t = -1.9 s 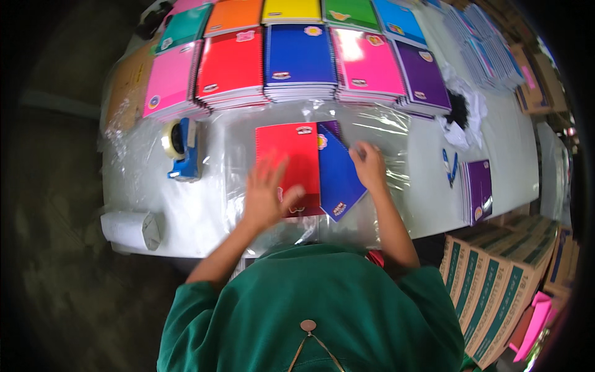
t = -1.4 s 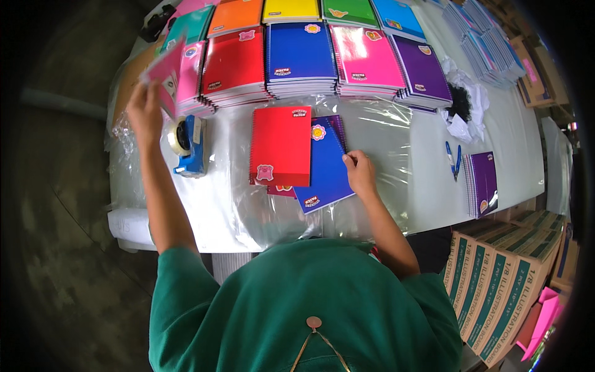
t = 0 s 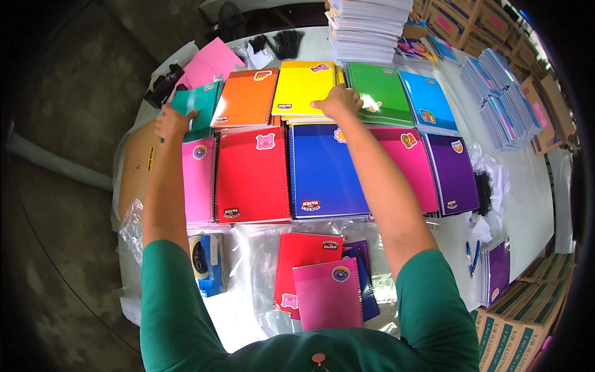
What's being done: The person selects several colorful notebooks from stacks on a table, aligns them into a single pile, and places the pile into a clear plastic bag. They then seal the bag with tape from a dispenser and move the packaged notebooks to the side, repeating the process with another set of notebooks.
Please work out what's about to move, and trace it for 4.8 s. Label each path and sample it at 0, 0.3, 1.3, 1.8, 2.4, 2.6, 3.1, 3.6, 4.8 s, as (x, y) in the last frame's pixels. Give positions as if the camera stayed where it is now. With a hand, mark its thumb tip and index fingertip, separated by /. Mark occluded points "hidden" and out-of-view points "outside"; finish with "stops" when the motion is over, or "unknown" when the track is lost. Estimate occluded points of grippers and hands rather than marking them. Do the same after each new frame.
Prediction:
red spiral notebook: (305, 253) (305, 253) (305, 253) (305, 253) (305, 253) (305, 253) (305, 253) (305, 253) (269, 254)
dark blue spiral notebook: (367, 290) (367, 290) (367, 290) (367, 290) (367, 290) (367, 290) (367, 290) (367, 290) (347, 306)
light pink spiral notebook: (328, 295) (328, 295) (328, 295) (328, 295) (328, 295) (328, 295) (328, 295) (328, 295) (314, 304)
teal spiral notebook: (195, 109) (223, 61) (290, 270) (300, 333) (300, 333) (300, 333) hidden hidden (282, 321)
yellow spiral notebook: (305, 89) (335, 77) (482, 303) (328, 306) (327, 305) (327, 305) (327, 305) (327, 305) (326, 325)
orange spiral notebook: (246, 98) (246, 98) (245, 137) (246, 166) (192, 171) (256, 315) hidden hidden (281, 345)
green spiral notebook: (379, 94) (379, 94) (379, 94) (379, 94) (376, 92) (385, 98) (322, 311) (324, 309) (373, 331)
light blue spiral notebook: (428, 101) (428, 101) (428, 101) (428, 101) (428, 101) (428, 101) (428, 101) (436, 104) (327, 340)
purple spiral notebook: (360, 251) (360, 251) (360, 251) (360, 251) (360, 251) (360, 251) (360, 251) (360, 251) (367, 265)
left hand: (183, 109)/(162, 108) (222, 67)/(209, 79) (242, 270)/(231, 247) (260, 189)/(242, 163) (179, 186)/(171, 178) (226, 294)/(235, 280) (292, 307)/(274, 288) (330, 310)/(315, 285) (249, 305)/(233, 278)
right hand: (310, 104)/(339, 90) (359, 79)/(367, 81) (461, 255)/(453, 257) (362, 299)/(371, 287) (343, 100)/(360, 94) (371, 84)/(375, 81) (357, 279)/(338, 280) (444, 107)/(439, 97) (359, 347)/(362, 306)

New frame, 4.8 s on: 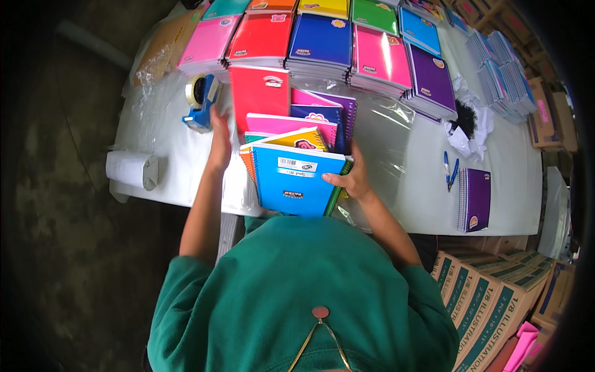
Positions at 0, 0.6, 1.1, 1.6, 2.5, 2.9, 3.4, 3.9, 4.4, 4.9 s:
stack of assorted notebooks: hidden (305, 193) (317, 169) (316, 151) (318, 140) (318, 140) (318, 140) (318, 140) (318, 140) (338, 140)
clear plastic wrap: (321, 149) (321, 149) (321, 149) (321, 149) (318, 152) (320, 153) (317, 151) (318, 150) (321, 150) (335, 146)
left hand: (230, 118)/(223, 107) (278, 201)/(254, 151) (292, 201)/(271, 146) (303, 184)/(293, 162) (255, 131)/(238, 126) (243, 127)/(242, 137) (244, 132)/(239, 125) (264, 126)/(261, 127) (274, 139)/(270, 147) (317, 141)/(307, 149)
right hand: (326, 175)/(333, 135) (341, 214)/(356, 155) (332, 206)/(360, 151) (324, 179)/(339, 157) (393, 165)/(408, 165) (402, 169)/(404, 175) (400, 170)/(404, 169) (391, 153)/(400, 155) (383, 159)/(394, 159) (367, 142)/(363, 153)

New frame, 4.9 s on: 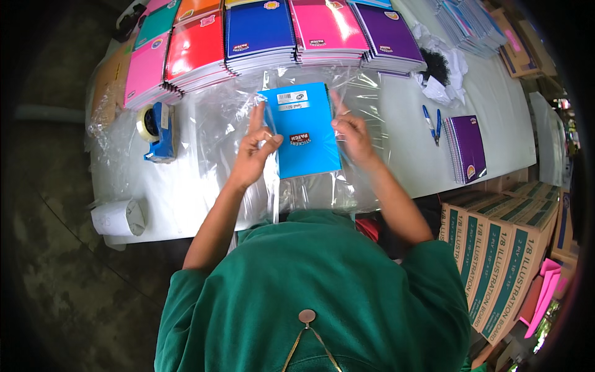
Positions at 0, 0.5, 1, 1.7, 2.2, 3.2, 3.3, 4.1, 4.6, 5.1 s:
stack of assorted notebooks: (301, 130) (285, 138) (285, 138) (285, 138) (285, 138) (285, 138) (285, 138) (287, 143) (271, 161) (271, 144)
clear plastic wrap: (301, 138) (284, 138) (287, 138) (284, 142) (285, 144) (284, 143) (285, 144) (286, 143) (271, 161) (271, 144)
left hand: (279, 140)/(272, 151) (248, 117)/(241, 91) (295, 85)/(287, 78) (283, 139)/(273, 109) (258, 190)/(244, 169) (162, 198)/(169, 197) (146, 186)/(152, 184) (250, 131)/(241, 117) (139, 148)/(151, 103) (240, 156)/(226, 139)
right hand: (333, 123)/(333, 135) (277, 151)/(286, 155) (277, 151)/(284, 155) (273, 150)/(282, 152) (283, 155)/(290, 159) (292, 149)/(277, 117) (293, 150)/(278, 118) (309, 130)/(328, 92) (324, 101)/(319, 69) (290, 118)/(310, 91)

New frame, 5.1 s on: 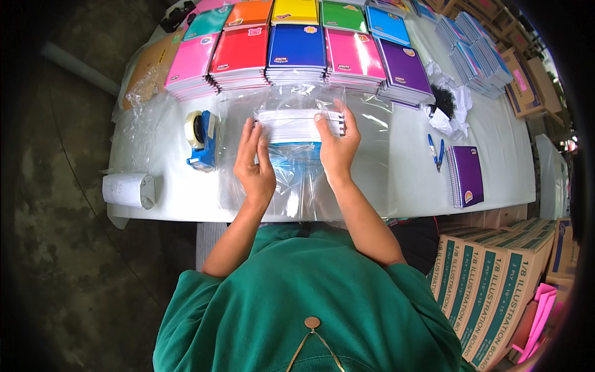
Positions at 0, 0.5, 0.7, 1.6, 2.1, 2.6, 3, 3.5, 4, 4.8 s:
left hand: (269, 142)/(261, 125) (296, 146)/(276, 106) (276, 99)/(274, 69) (217, 153)/(212, 146) (191, 170)/(199, 170) (300, 150)/(302, 170) (321, 181)/(321, 193) (265, 145)/(254, 122) (199, 118)/(201, 94) (304, 150)/(278, 106)
right hand: (316, 119)/(335, 101) (296, 159)/(298, 132) (297, 152)/(289, 132) (308, 151)/(306, 150) (309, 149)/(309, 156) (309, 150)/(305, 147) (282, 145)/(279, 108) (312, 147)/(327, 111) (361, 118)/(387, 81) (293, 154)/(297, 127)

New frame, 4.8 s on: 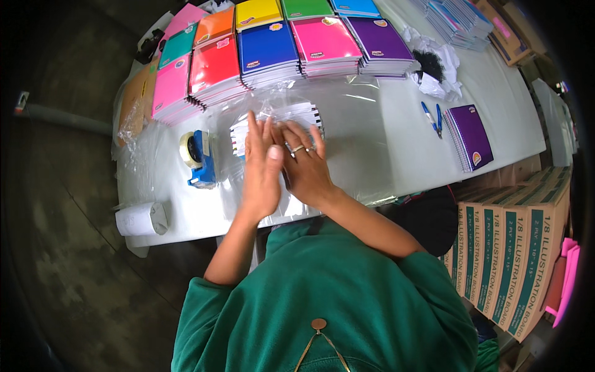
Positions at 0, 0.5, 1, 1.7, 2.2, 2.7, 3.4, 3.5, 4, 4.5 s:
stack of assorted notebooks: (277, 138) (279, 137) (277, 134) (276, 136) (274, 135) (285, 180) (452, 184) (448, 178) (432, 124) (436, 128)
clear plastic wrap: (277, 133) (279, 132) (277, 134) (276, 136) (274, 135) (285, 180) (452, 184) (448, 178) (432, 124) (436, 128)
left hand: (284, 149)/(252, 112) (238, 69)/(238, 58) (280, 153)/(285, 159) (186, 178)/(194, 181) (271, 148)/(281, 162) (253, 170)/(279, 171) (384, 178)/(383, 168) (369, 183)/(369, 176) (331, 181)/(332, 172) (292, 193)/(291, 187)
right hand: (281, 154)/(278, 128) (288, 151)/(273, 135) (293, 140)/(289, 135) (293, 145)/(296, 148) (296, 147)/(295, 148) (311, 206)/(302, 196) (450, 208)/(448, 201) (445, 201)/(443, 195) (437, 146)/(435, 143) (458, 136)/(480, 146)

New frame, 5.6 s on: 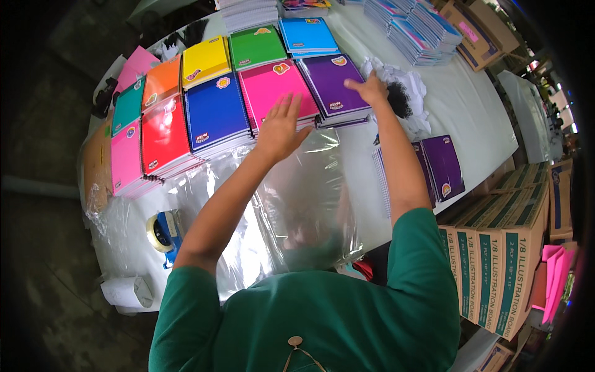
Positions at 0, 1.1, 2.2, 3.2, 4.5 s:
purple spiral notebook: (336, 85) (276, 209) (293, 205) (293, 205) hidden
hot pink spiral notebook: (276, 93) (244, 228) (253, 222) (253, 222) hidden
dark blue spiral notebook: (217, 112) (217, 112) (218, 109) (209, 143) (268, 184)
red spiral notebook: (165, 134) (165, 134) (159, 137) (137, 284) (219, 202)
light pink spiral notebook: (126, 156) (126, 156) (126, 156) (126, 156) (249, 223)
left hand: (308, 121)/(302, 95) (239, 231)/(230, 213) (185, 126)/(172, 124) (125, 253)/(119, 244) (250, 229)/(246, 212)
right hand: (352, 83)/(368, 75) (288, 211)/(283, 201) (244, 103)/(263, 87) (238, 129)/(250, 113) (300, 199)/(298, 175)

